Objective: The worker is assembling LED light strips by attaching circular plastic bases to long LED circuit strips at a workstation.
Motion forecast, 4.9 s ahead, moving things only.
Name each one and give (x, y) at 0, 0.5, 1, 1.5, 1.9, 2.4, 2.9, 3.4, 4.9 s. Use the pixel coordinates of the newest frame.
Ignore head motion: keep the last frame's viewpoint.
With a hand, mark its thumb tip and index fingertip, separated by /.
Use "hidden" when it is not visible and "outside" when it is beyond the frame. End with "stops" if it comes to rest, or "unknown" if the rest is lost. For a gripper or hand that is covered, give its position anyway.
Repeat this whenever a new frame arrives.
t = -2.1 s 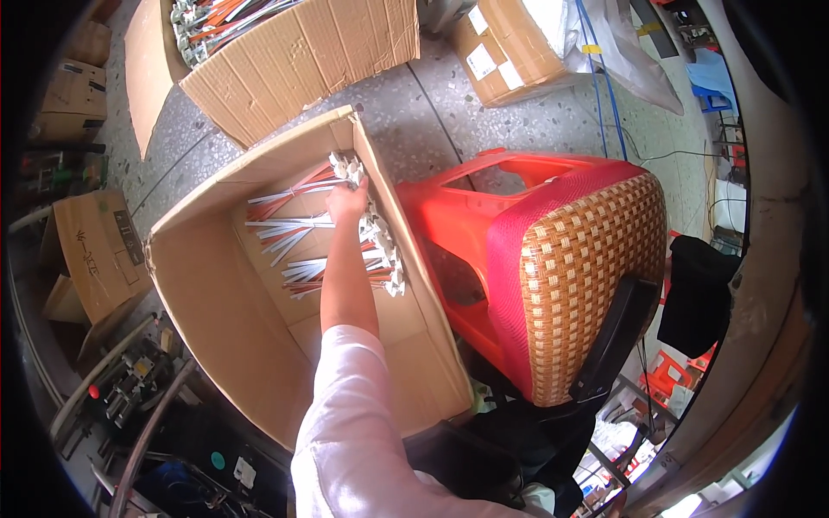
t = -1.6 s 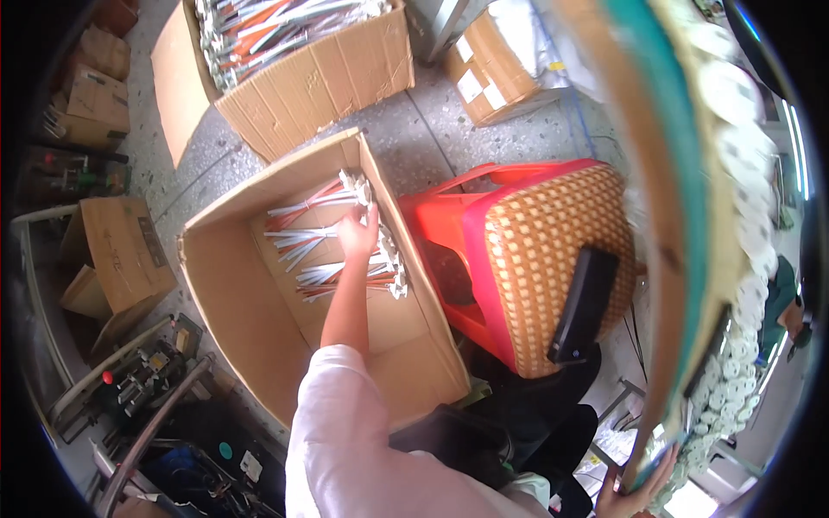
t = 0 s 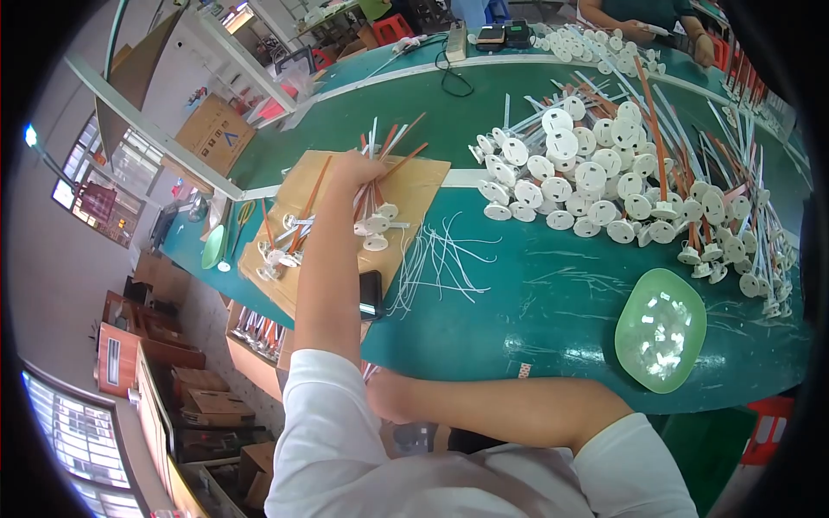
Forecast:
bundle of orange and white LED strips: (370, 179) (325, 160) (378, 281) (482, 284) (489, 296) (499, 296) (499, 292) (498, 286) (591, 304)
left hand: (376, 174)/(364, 173) (333, 116)/(329, 138) (352, 218)/(393, 267) (522, 307)/(527, 277) (516, 306)/(512, 291) (520, 322)/(502, 303) (521, 318)/(506, 302) (519, 310)/(508, 290) (343, 209)/(336, 205)
right hand: (391, 410)/(392, 402) (376, 430)/(376, 427) (525, 372)/(537, 350) (535, 337)/(534, 318) (536, 325)/(526, 296) (521, 330)/(515, 298) (511, 349)/(509, 299) (501, 327)/(507, 292) (548, 320)/(560, 290)

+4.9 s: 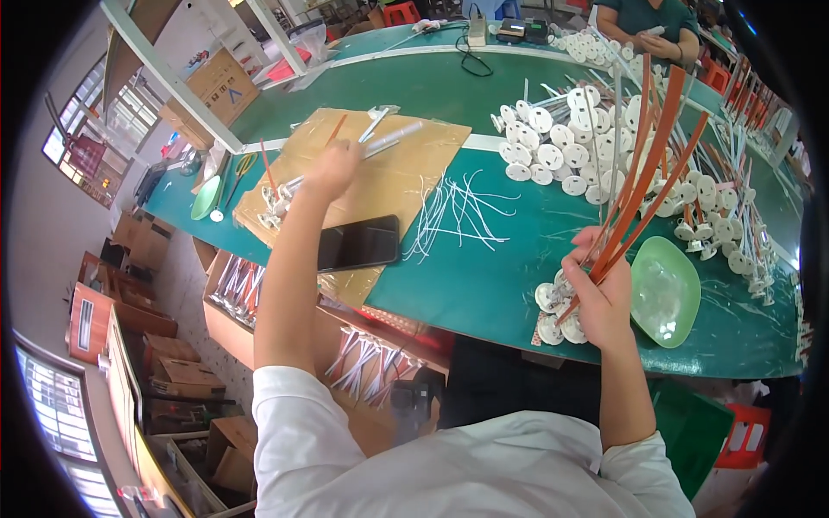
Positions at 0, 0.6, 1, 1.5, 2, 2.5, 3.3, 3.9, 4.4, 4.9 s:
bundle of orange and white LED strips: (606, 253) (600, 262) (581, 268) (591, 254) (561, 223) (568, 209) (583, 220) (568, 198) (575, 178) (617, 209)
small bunch of white LED strips: (350, 158) (342, 87) (384, 161) (387, 113) hidden hidden hidden hidden hidden hidden
left hand: (358, 161)/(350, 157) (350, 75)/(350, 84) (391, 157)/(384, 162) (427, 89)/(386, 43) (547, 185)/(552, 145) (587, 191)/(570, 157) (636, 100)/(613, 87) (692, 59)/(660, 48) (578, 225)/(562, 173) (613, 234)/(621, 216)
right hand: (568, 266)/(578, 239) (562, 272)/(570, 264) (552, 280)/(556, 266) (563, 250)/(566, 246) (552, 229)/(563, 202) (581, 197)/(678, 116) (503, 118)/(480, 13) (500, 193)/(496, 133) (541, 107)/(543, 124) (605, 115)/(612, 143)

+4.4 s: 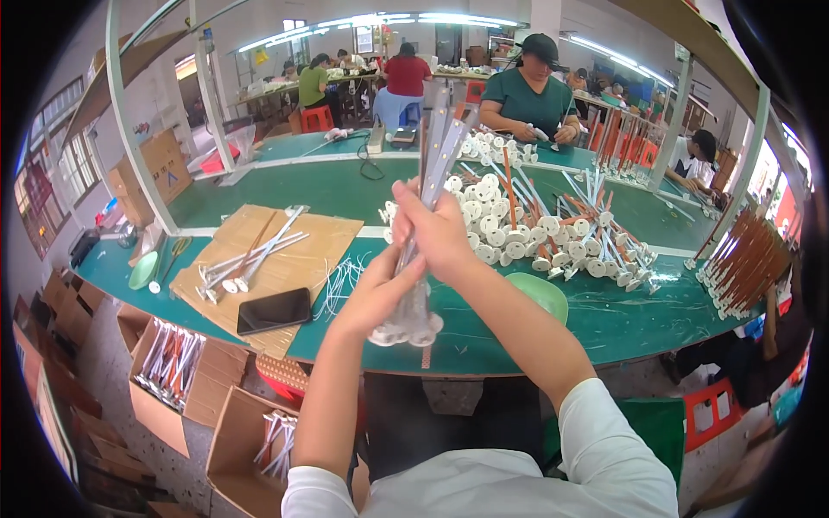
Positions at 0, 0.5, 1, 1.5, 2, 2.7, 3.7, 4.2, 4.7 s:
bundle of orange and white LED strips: (421, 233) (449, 244) (457, 277) (395, 304) (297, 369) (337, 370) (479, 387) (478, 385) (471, 372)
white twist tie: hidden hidden hidden hidden (337, 278) (353, 300) (437, 360) (479, 386) (486, 377)
left hand: (425, 260)/(419, 235) (445, 257)/(460, 252) (445, 273)/(469, 291) (386, 317)/(428, 330) (278, 367)/(309, 376) (315, 369)/(350, 333) (485, 404)/(485, 375) (463, 385)/(489, 394) (470, 376)/(478, 365)
right hand: (392, 192)/(396, 203) (430, 189)/(440, 205) (448, 221)/(461, 239) (346, 297)/(368, 293) (339, 267)/(336, 262) (392, 313)/(381, 306) (496, 419)/(485, 403) (497, 395)/(493, 384) (487, 389)/(502, 371)

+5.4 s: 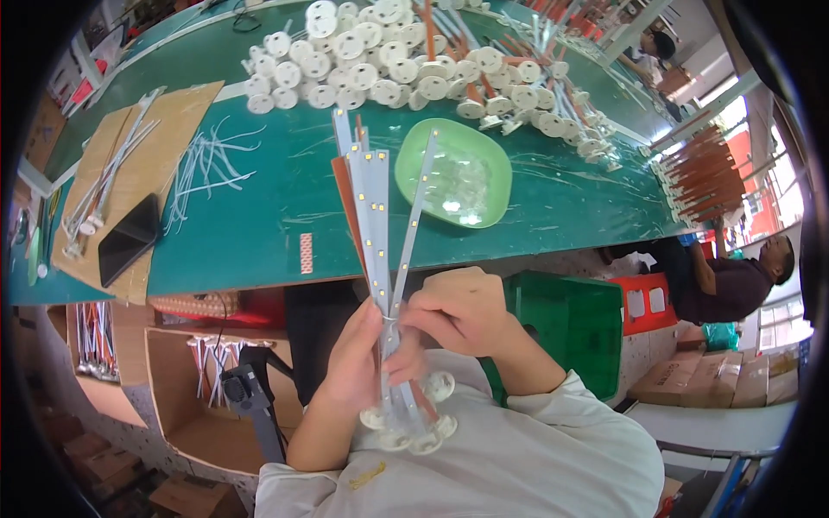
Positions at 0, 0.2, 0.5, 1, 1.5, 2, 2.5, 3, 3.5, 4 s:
bundle of orange and white LED strips: (387, 308) (396, 293) (412, 314) (384, 314) (408, 303) (395, 317) (383, 319) (385, 325) (380, 331) (390, 331)
white twist tie: (391, 317) (387, 317) (381, 316) (377, 327) (384, 326) (391, 326) (393, 321) (382, 324) (382, 324) (394, 320)
left hand: (362, 304)/(408, 325) (349, 305)/(369, 292) (350, 310)/(381, 314) (357, 312)/(360, 293) (378, 309)/(385, 308) (383, 320)/(396, 313) (375, 317)/(387, 309) (378, 317)/(390, 325) (386, 330)/(379, 311) (391, 322)/(388, 299)
right hand: (407, 312)/(411, 311) (400, 339)/(409, 322) (389, 351)/(405, 333) (383, 316)/(384, 347) (414, 343)/(410, 319) (403, 341)/(403, 331) (403, 315)/(400, 306) (399, 340)/(400, 329) (402, 331)/(396, 322) (402, 332)/(407, 328)

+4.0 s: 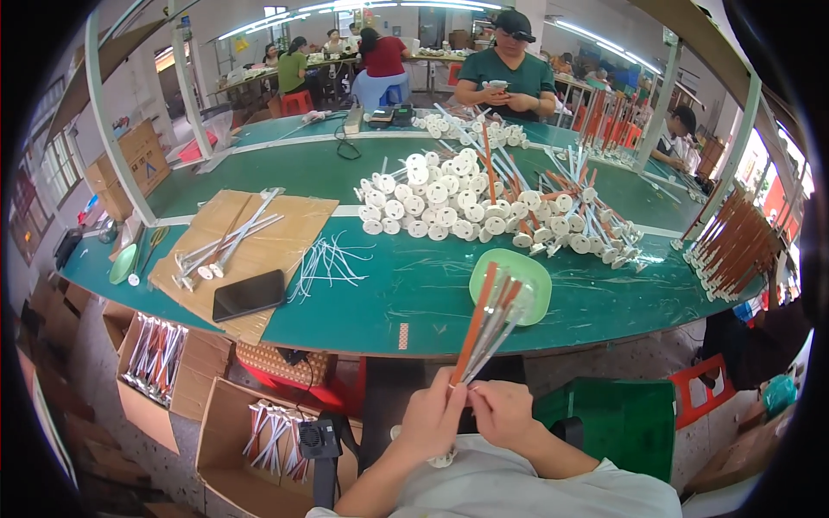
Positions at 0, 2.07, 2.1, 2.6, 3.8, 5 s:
bundle of orange and white LED strips: (461, 376) (288, 471) (301, 474) (343, 463) (314, 454) (314, 454)
small black fan device: (319, 438) hidden hidden hidden hidden (353, 454)
left hand: (461, 385)/(459, 372) (300, 469)/(305, 469) (310, 472)/(315, 472) (347, 462)/(355, 461) (303, 450)/(299, 451) (358, 484)/(326, 467)
right hand: (467, 395)/(471, 393) (263, 345)/(242, 328) (262, 348)/(242, 330) (274, 350)/(247, 321) (267, 352)/(245, 336) (460, 333)/(473, 355)

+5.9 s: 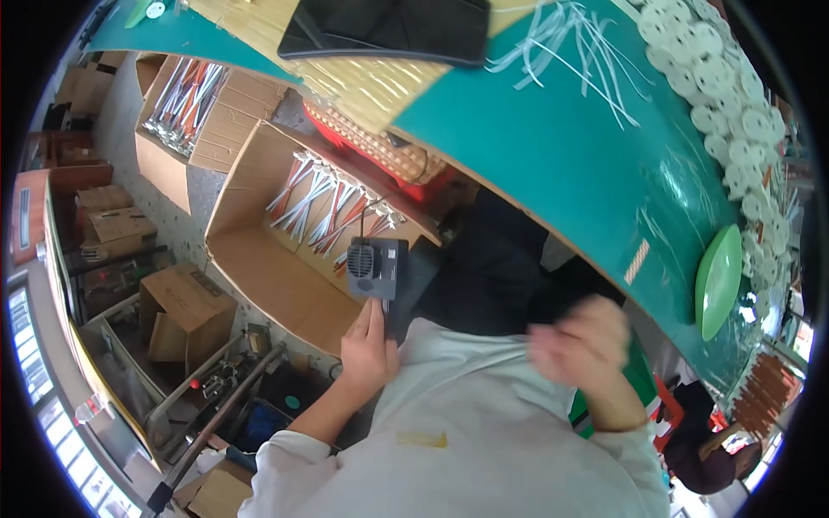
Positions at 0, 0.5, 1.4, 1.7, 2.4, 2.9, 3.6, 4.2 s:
small black fan device: (376, 268) (390, 289) (434, 289) (449, 307) stops
single LED strip with round base: hidden hidden (777, 157) (777, 157) (777, 157) (777, 159) (762, 231) (769, 141)
left hand: (387, 337)/(376, 296) (384, 335)/(358, 286) (397, 297)/(347, 242) (496, 280)/(516, 224) outside/(659, 496) unknown
right hand: (537, 327)/(556, 339) (383, 313)/(381, 251) (645, 443)/(663, 434) (641, 458)/(658, 450) unknown

